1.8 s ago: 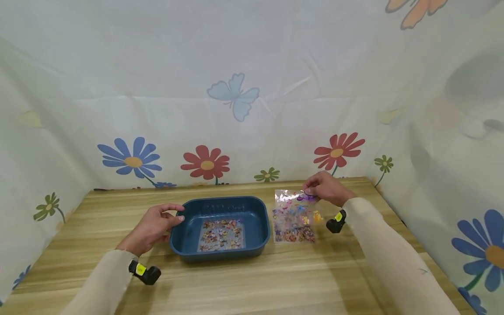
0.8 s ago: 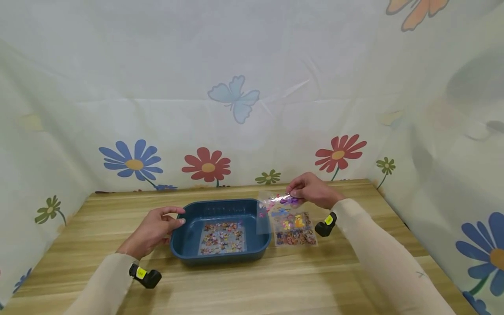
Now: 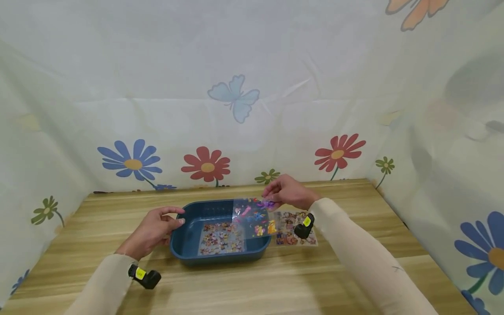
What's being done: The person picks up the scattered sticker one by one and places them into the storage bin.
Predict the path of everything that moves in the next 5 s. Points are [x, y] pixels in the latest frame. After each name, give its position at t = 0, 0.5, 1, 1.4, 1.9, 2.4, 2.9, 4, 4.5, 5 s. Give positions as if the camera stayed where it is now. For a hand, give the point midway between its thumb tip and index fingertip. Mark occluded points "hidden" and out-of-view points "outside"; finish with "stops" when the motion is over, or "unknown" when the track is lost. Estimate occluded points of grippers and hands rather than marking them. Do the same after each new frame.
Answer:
clear sticker sheet with purple and yellow figures: [255, 218] [240, 222] [229, 227] [224, 230] [222, 235] stops
right hand: [260, 198] [247, 202] [238, 205] [233, 205] [227, 211] [225, 214] [226, 215] [232, 216] [237, 213] [238, 210]

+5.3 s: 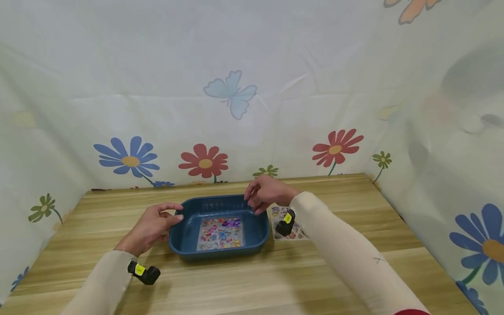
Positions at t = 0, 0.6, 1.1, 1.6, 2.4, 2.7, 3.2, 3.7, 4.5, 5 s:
clear sticker sheet with small orange cartoon figures: [292, 225] [292, 225] [292, 225] [292, 225] [292, 222] [291, 220] [292, 220] [292, 219] [292, 216] [295, 214]
right hand: [243, 202] [261, 201] [278, 202] [287, 203] [290, 208] [290, 209] [290, 208] [287, 205] [288, 195] [292, 193]

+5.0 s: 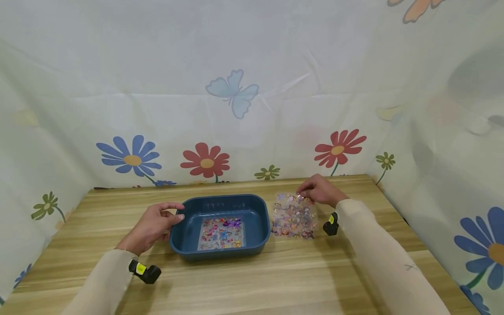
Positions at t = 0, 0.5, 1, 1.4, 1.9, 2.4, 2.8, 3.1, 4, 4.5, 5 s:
clear sticker sheet with small orange cartoon figures: [295, 213] [298, 209] [294, 209] [286, 210] [273, 211] [262, 211] [252, 213] [247, 215] [232, 221] [226, 226] [223, 228]
right hand: [294, 193] [295, 191] [291, 190] [283, 190] [271, 192] [261, 193] [254, 193] [249, 193] [236, 200] [231, 205] [226, 206]

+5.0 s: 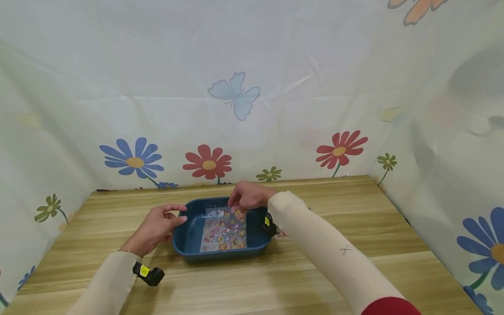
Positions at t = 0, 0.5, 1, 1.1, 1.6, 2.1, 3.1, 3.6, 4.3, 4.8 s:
right hand: [229, 207] [226, 212] [223, 215] [223, 215] [226, 213] [228, 213] [241, 205] [257, 200] [282, 201] [293, 203]

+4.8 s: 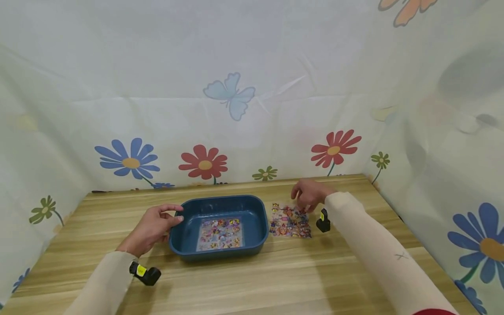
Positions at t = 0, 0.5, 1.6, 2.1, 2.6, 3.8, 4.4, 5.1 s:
clear sticker sheet with pink doll figures: [290, 220] [290, 220] [290, 219] [289, 217] [291, 217] [296, 205] [294, 204] [278, 207]
right hand: [289, 202] [290, 209] [293, 203] [291, 201] [293, 198] [294, 188] [291, 188] [278, 189]

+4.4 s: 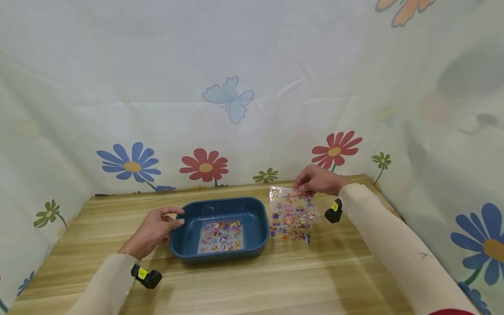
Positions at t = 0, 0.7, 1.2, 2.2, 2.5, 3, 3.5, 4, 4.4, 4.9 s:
clear sticker sheet with pink doll figures: [293, 207] [278, 209] [266, 212] [244, 220] [237, 221] [228, 227] [223, 230] [222, 233] stops
right hand: [291, 190] [278, 191] [267, 194] [246, 200] [240, 202] [232, 205] [228, 208] [225, 212] [224, 214] [222, 215]

